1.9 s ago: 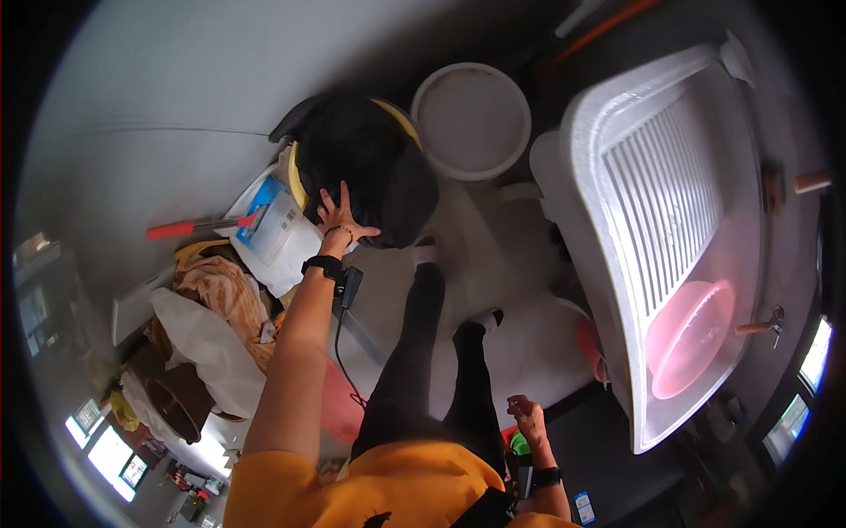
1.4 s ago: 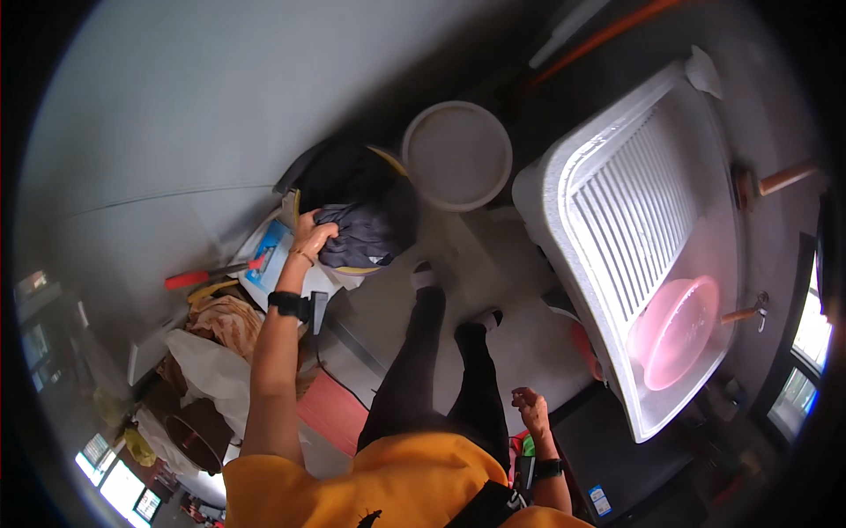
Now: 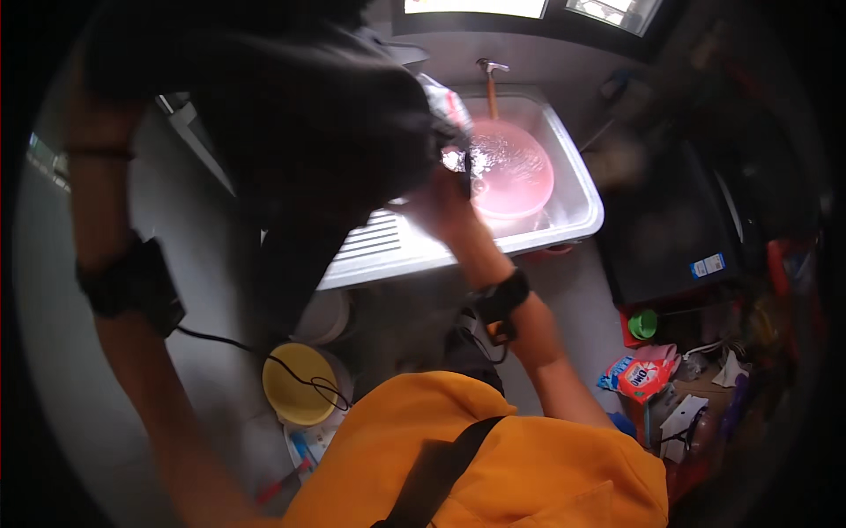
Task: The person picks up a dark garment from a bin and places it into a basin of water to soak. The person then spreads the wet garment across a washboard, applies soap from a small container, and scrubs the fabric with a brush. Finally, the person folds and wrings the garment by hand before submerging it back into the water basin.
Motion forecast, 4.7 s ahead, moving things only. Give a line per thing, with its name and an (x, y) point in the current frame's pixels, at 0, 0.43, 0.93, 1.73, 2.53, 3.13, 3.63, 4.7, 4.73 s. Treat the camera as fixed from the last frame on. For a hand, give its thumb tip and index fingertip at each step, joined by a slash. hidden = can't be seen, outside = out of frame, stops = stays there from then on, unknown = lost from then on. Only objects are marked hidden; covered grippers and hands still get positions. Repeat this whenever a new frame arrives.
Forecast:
dark trousers: (311, 119) (499, 90) (495, 172) (487, 202) (490, 196) (491, 187) (493, 188) (489, 176) (488, 177)
left hand: (116, 30)/(154, 4) (437, 28)/(446, 31) (476, 203)/(452, 164) (478, 225)/(471, 207) (479, 192)/(469, 211) (499, 205)/(480, 179) (470, 179)/(468, 178) (463, 179)/(460, 184) (465, 187)/(461, 191)
right hand: (414, 159)/(380, 151) (582, 140)/(562, 127) (525, 177)/(531, 153) (493, 210)/(495, 202) (511, 198)/(510, 196) (516, 200)/(518, 182) (528, 191)/(530, 193) (544, 180)/(544, 174) (539, 180)/(539, 175)

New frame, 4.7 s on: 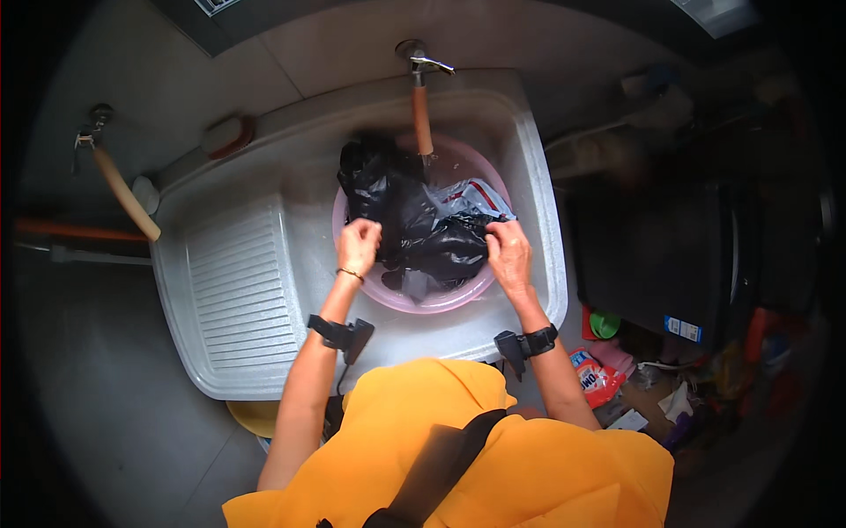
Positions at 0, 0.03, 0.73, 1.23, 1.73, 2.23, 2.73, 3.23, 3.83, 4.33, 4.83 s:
dark trousers: (412, 224) (412, 225) (410, 217) (403, 226) (405, 228) (406, 234) (404, 229) (407, 231) (402, 237) (405, 237) (397, 245)
left hand: (377, 226)/(375, 228) (382, 233)/(377, 236) (377, 256)/(371, 247) (352, 249)/(348, 239) (356, 245)/(350, 240) (370, 267)/(369, 253) (377, 280)/(368, 276) (387, 287)/(373, 278) (388, 296)/(377, 282) (369, 296)/(360, 276) (359, 301)/(352, 286)
right hand: (493, 236)/(494, 227) (485, 236)/(486, 228) (464, 201)/(471, 198) (464, 216)/(463, 200) (462, 228)/(466, 225) (492, 240)/(495, 236) (408, 278)/(412, 274) (404, 283)/(403, 282) (426, 242)/(429, 235) (455, 234)/(459, 229) (430, 253)/(438, 250)

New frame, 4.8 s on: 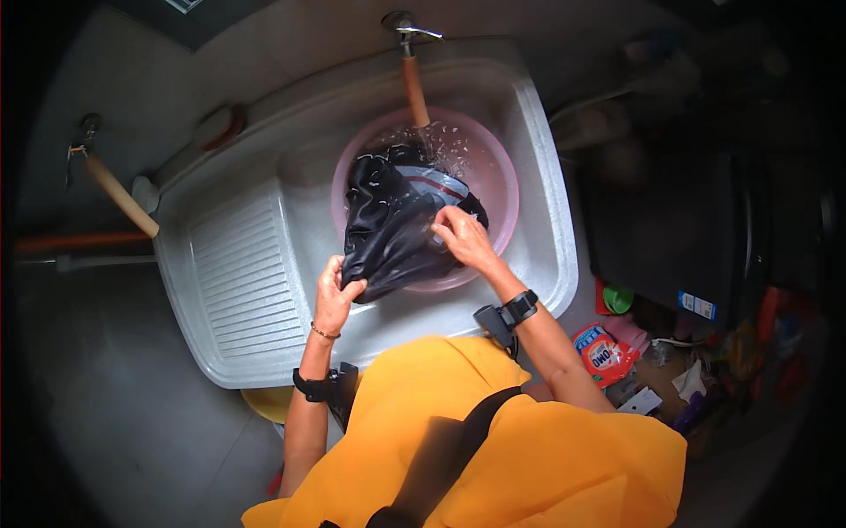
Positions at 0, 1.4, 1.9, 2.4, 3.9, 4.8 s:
left hand: (364, 282)/(355, 267) (395, 235)/(399, 227) (400, 230)/(403, 226) (411, 240)/(411, 230) (400, 253)/(393, 252) (366, 214)/(375, 207)
right hand: (435, 229)/(444, 226) (429, 235)/(433, 222) (442, 252)/(445, 243) (421, 240)/(428, 236) (425, 196)/(418, 195) (423, 224)/(416, 200)

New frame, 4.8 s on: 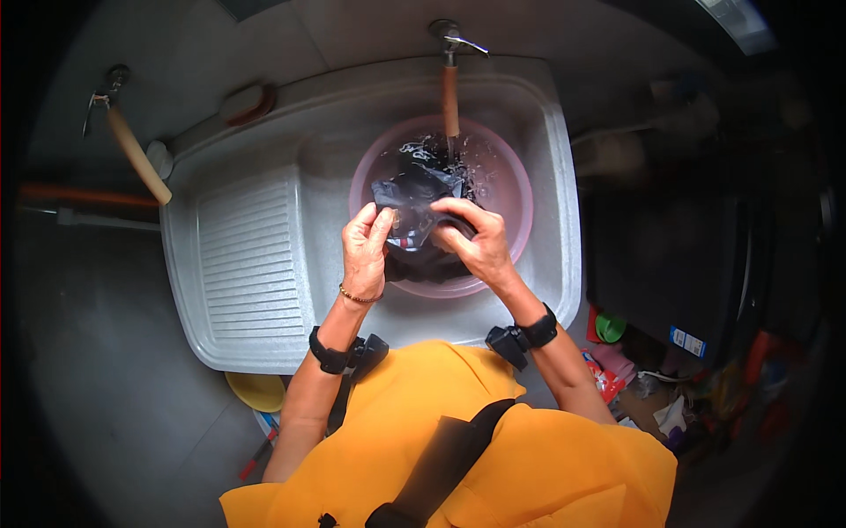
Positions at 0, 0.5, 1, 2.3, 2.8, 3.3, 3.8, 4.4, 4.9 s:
dark trousers: (420, 218) (426, 214) (430, 210) (432, 222) (429, 226) (429, 224) (429, 225) (449, 213) (434, 211)
left hand: (387, 213)/(396, 207) (414, 238)/(421, 226) (416, 250)/(434, 228) (343, 463)/(352, 445) (347, 454)/(349, 443) (355, 453)/(359, 435) (360, 336)/(353, 308) (392, 236)/(388, 188) (382, 234)/(342, 210)
right hand: (441, 230)/(438, 206) (444, 260)/(441, 245) (448, 255)/(452, 246) (480, 247)/(491, 246) (463, 271)/(475, 269) (453, 275)/(464, 272) (453, 223)/(458, 211) (516, 168)/(510, 139) (494, 210)/(504, 181)

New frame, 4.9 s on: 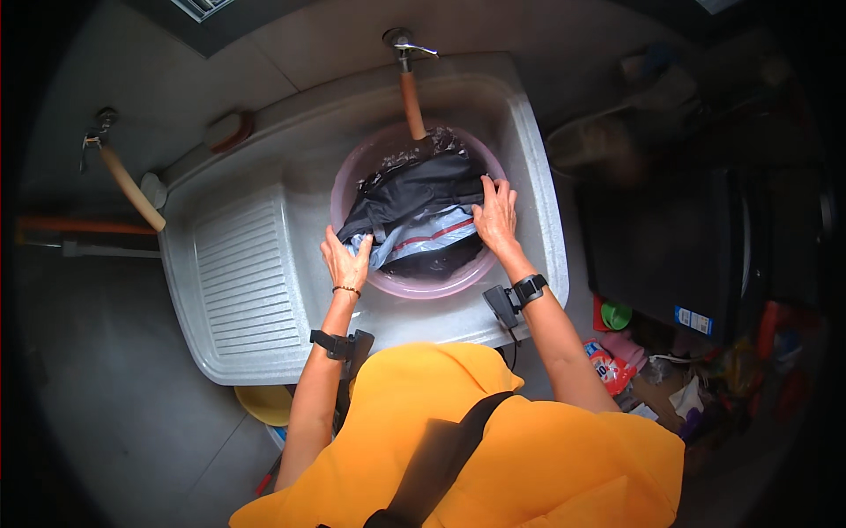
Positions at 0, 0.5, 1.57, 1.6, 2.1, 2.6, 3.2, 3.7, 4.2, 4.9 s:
dark trousers: (416, 214) (417, 220) (387, 239) (381, 242) (404, 254) (411, 280) (249, 281) (264, 261) (270, 256) (258, 257)
left hand: (369, 241)/(329, 221) (367, 260)/(346, 233) (194, 170)/(196, 156) (197, 183)/(203, 164) (292, 224)/(276, 220) (338, 356)/(337, 337) (232, 365)/(231, 358) (291, 346)/(272, 316) (291, 358)/(280, 326) (160, 202)/(156, 195)
right hand: (477, 207)/(484, 178) (469, 223)/(468, 206) (642, 96)/(622, 80) (638, 102)/(619, 85) (642, 140)/(629, 111) (658, 175)/(654, 148) (113, 271)/(105, 227) (289, 249)/(289, 232) (268, 210)/(262, 192) (250, 132)/(239, 113)

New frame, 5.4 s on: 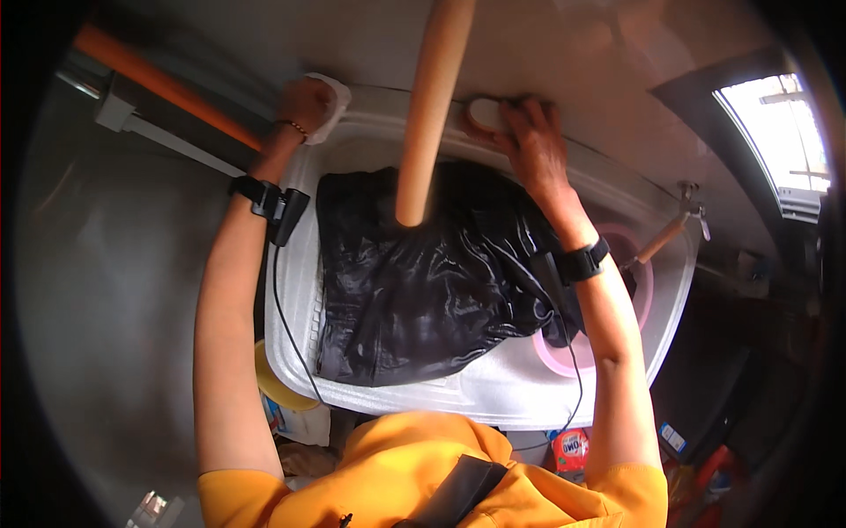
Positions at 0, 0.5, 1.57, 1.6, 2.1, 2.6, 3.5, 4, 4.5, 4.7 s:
dark trousers: (436, 271) (436, 271) (436, 271) (436, 271) (436, 271) (436, 271) (436, 271) (436, 271) (462, 278) (466, 280)
scrub brush: (497, 117) (504, 132) (421, 274) (445, 239) (424, 193) (375, 228) (434, 295) (481, 313) (522, 327) (535, 332)
left hand: (322, 100)/(326, 96) (371, 223)/(379, 216) (396, 362)/(390, 348) (397, 363)/(391, 351) (402, 364)/(397, 356) (400, 361)/(396, 353) (398, 363)/(394, 355) (399, 358)/(393, 353) (444, 333)/(444, 307) (435, 324)/(438, 314)
right hand: (501, 138)/(505, 108) (495, 145)/(510, 107) (421, 270)/(422, 245) (435, 240)/(444, 217) (403, 212)/(413, 186) (364, 245)/(367, 216) (429, 304)/(429, 275) (525, 234)/(530, 216) (513, 320)/(531, 301) (530, 324)/(544, 305)

